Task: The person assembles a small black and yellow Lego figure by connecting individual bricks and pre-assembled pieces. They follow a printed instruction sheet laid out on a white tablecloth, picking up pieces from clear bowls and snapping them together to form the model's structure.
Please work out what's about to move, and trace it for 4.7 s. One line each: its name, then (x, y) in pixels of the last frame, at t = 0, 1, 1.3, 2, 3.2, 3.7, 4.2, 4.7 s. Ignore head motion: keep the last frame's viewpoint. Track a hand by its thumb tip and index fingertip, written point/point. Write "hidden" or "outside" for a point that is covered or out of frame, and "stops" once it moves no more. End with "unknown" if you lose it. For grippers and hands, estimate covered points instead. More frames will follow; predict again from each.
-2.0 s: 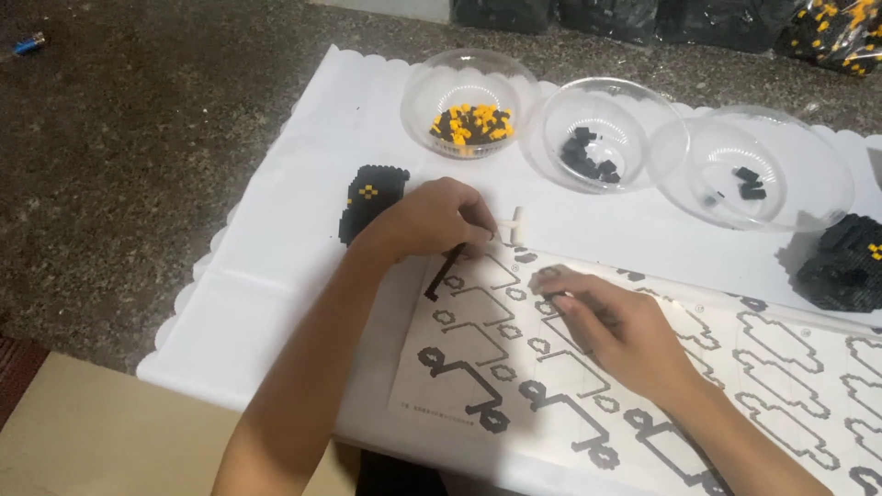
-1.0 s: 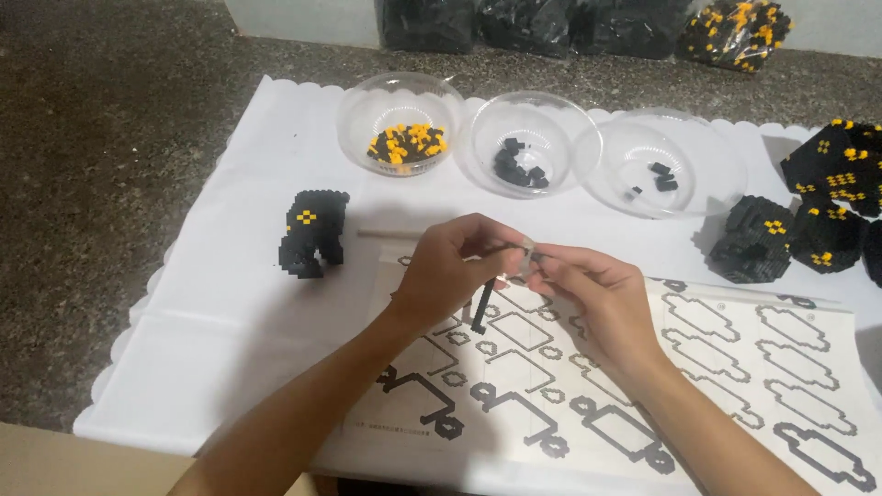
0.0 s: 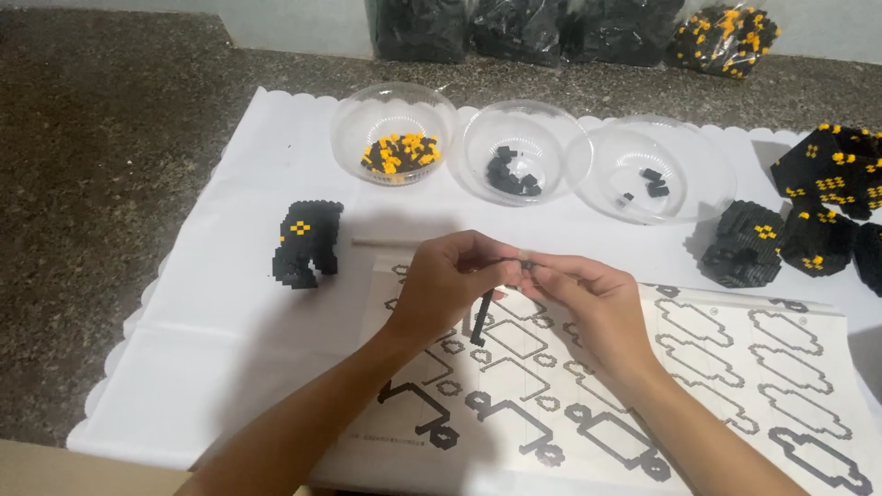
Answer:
black L-shaped brick strip: (485, 303) (500, 318) (498, 317) (531, 282) (496, 326) (492, 352) stops
small white plastic hammer: (405, 245) (405, 245) (405, 245) (405, 245) (409, 247) (431, 230) (486, 309) (492, 314)
left hand: (519, 269)/(514, 260) (529, 278)/(528, 264) (523, 278)/(524, 260) (427, 248)/(429, 234) (431, 245)/(431, 231) (442, 222)/(450, 224) (493, 301)/(497, 302) (492, 302)/(496, 309)
right hand: (532, 275)/(521, 256) (542, 276)/(530, 261) (541, 277)/(527, 260) (569, 253)/(556, 252) (520, 294)/(511, 292) (509, 330)/(494, 304) (515, 322)/(496, 295) (516, 325)/(496, 292)

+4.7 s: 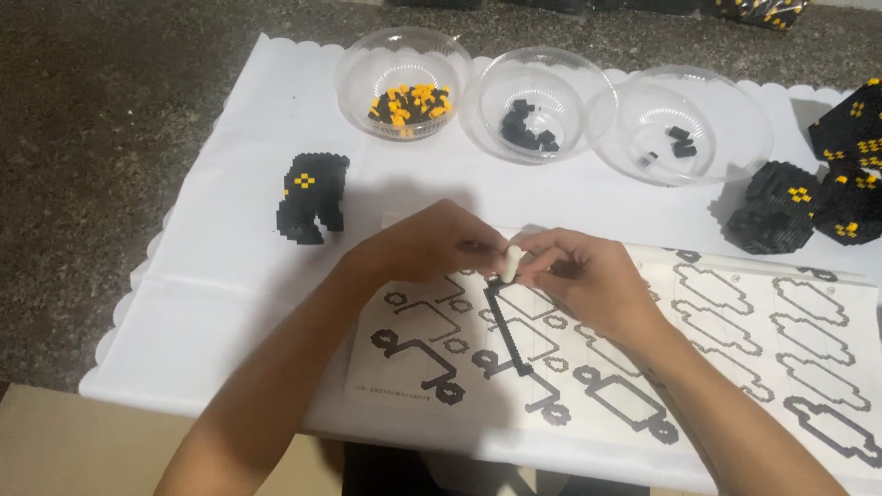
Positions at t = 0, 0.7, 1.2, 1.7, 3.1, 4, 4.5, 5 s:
small white plastic hammer: (502, 259) (549, 246) (543, 257) (540, 255) (514, 264) (505, 260) (496, 233) (501, 261)
left hand: (501, 260)/(505, 268) (509, 266)/(509, 268) (506, 279)/(519, 267) (505, 278)/(520, 266) (500, 274)/(514, 265) (505, 275)/(507, 262) (498, 242)/(506, 234) (500, 276)/(506, 259)

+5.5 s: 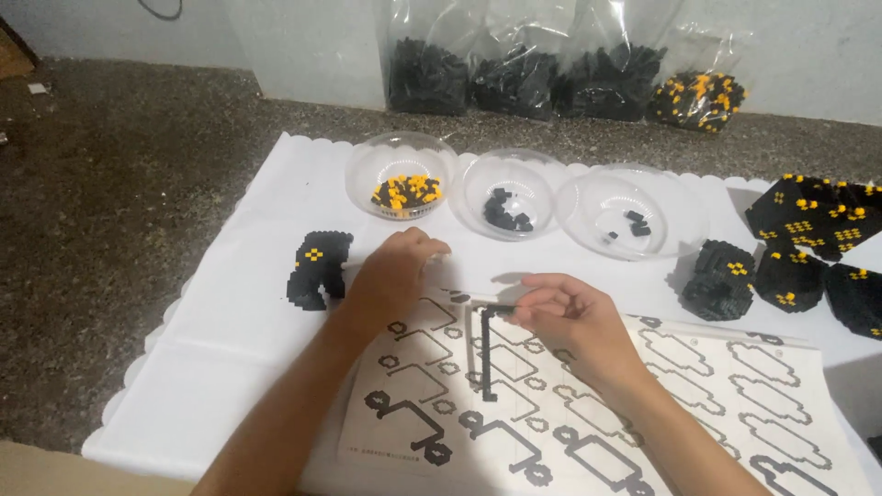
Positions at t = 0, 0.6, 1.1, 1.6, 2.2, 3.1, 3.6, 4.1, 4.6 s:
black L-shaped brick strip: (485, 342) (491, 316) (485, 320) (493, 330) (505, 322) (495, 342) (508, 348) (543, 306) (525, 295)
small white plastic hammer: (431, 260) (422, 264) (410, 268) stops
left hand: (428, 259)/(444, 254) (452, 249)/(463, 240) (496, 293)/(501, 270) (500, 302)/(507, 279) (424, 296)/(435, 283) (510, 306)/(512, 281) (503, 334)/(517, 295) (442, 254)/(449, 242) (412, 306)/(433, 285)
right hand: (522, 321)/(519, 283) (539, 305)/(540, 267) (533, 309)/(533, 269) (527, 310)/(523, 275) (539, 304)/(532, 282) (525, 317)/(516, 302) (528, 314)/(526, 293) (572, 281)/(569, 260) (560, 281)/(557, 275)

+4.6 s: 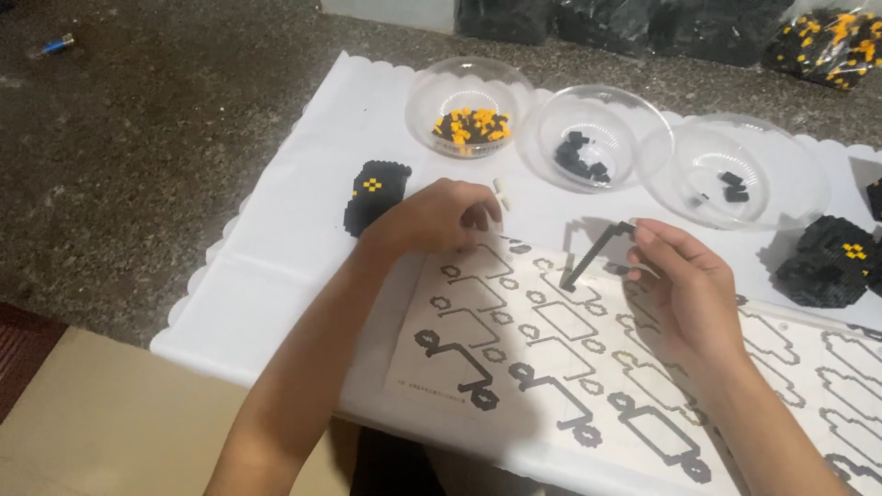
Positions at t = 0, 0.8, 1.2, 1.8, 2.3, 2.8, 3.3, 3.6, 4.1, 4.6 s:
black L-shaped brick strip: (595, 248) (583, 249) (581, 250) (566, 263) (560, 266) (556, 272) (549, 275) (546, 275) (549, 283) (518, 225)
left hand: (466, 246)/(491, 227) (462, 233)/(494, 229) (461, 232)/(495, 228) (455, 231)/(496, 228) (461, 233)/(496, 227) (472, 236)/(495, 226) (471, 243)/(500, 218) (524, 234)/(544, 213) (571, 258)/(584, 228) (541, 184)/(551, 155)
right hand: (640, 236)/(636, 230) (635, 242)/(618, 231) (633, 244)/(619, 232) (618, 254)/(609, 239) (613, 256)/(603, 243) (609, 258)/(596, 246) (600, 266)/(591, 241) (599, 269)/(590, 243) (599, 266)/(594, 237) (606, 258)/(602, 237)

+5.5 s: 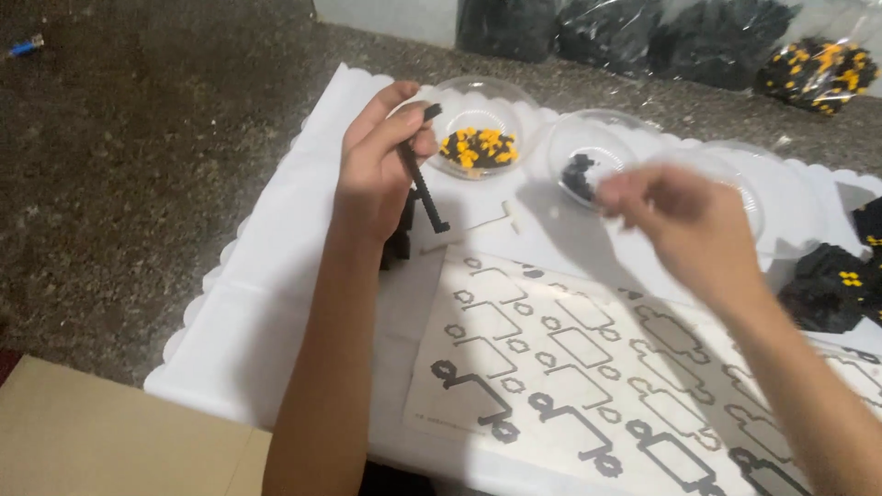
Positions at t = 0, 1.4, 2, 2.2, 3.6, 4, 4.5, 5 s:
black L-shaped brick strip: (415, 171) (437, 178) (440, 182) (437, 184) (462, 198) (526, 234) (561, 299) (560, 308)
left hand: (413, 112)/(418, 91) (443, 131)/(448, 109) (449, 133)/(454, 111) (449, 136)/(457, 114) (484, 138)/(521, 138) (561, 198)/(580, 197) (615, 265)/(618, 247) (619, 274)/(621, 256)
right hand: (607, 193)/(604, 196) (489, 130)/(484, 132) (490, 136)/(484, 136) (496, 136)/(486, 138) (594, 213)/(594, 212) (622, 285)/(617, 268) (640, 285)/(625, 266) (643, 293)/(637, 260)

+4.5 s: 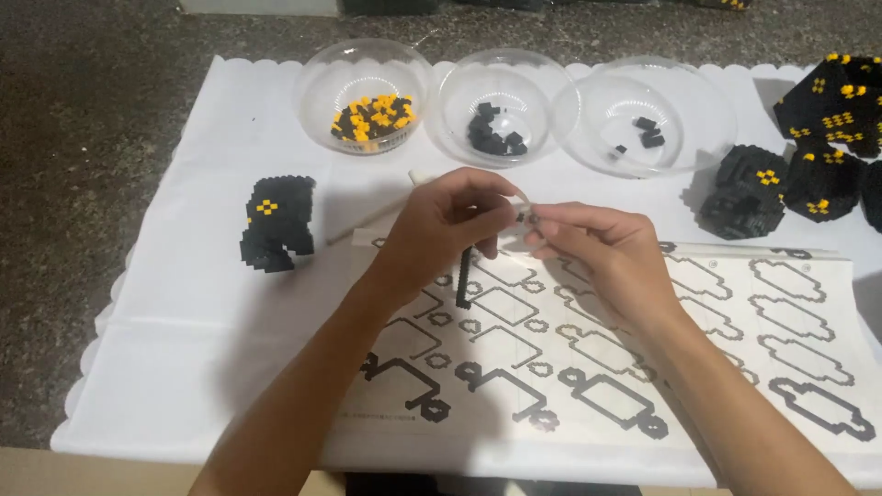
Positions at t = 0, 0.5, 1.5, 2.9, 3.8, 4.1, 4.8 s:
black L-shaped brick strip: (466, 262) (469, 271) (471, 270) (452, 275) (454, 309) (455, 314) (449, 330)
small white plastic hammer: (389, 208) (389, 208) (389, 208) (389, 208) (404, 190) (404, 191) (418, 193)
left hand: (510, 215)/(515, 195) (517, 224)/(519, 204) (521, 220)/(521, 206) (509, 234)/(507, 227) (400, 194)/(399, 181) (403, 198)/(405, 188) (413, 192)/(432, 187)
right hand: (545, 230)/(529, 213) (547, 238)/(539, 204) (551, 237)/(543, 200) (524, 236)/(529, 208) (500, 278)/(488, 259) (494, 280)/(489, 269) (496, 305)/(480, 283)

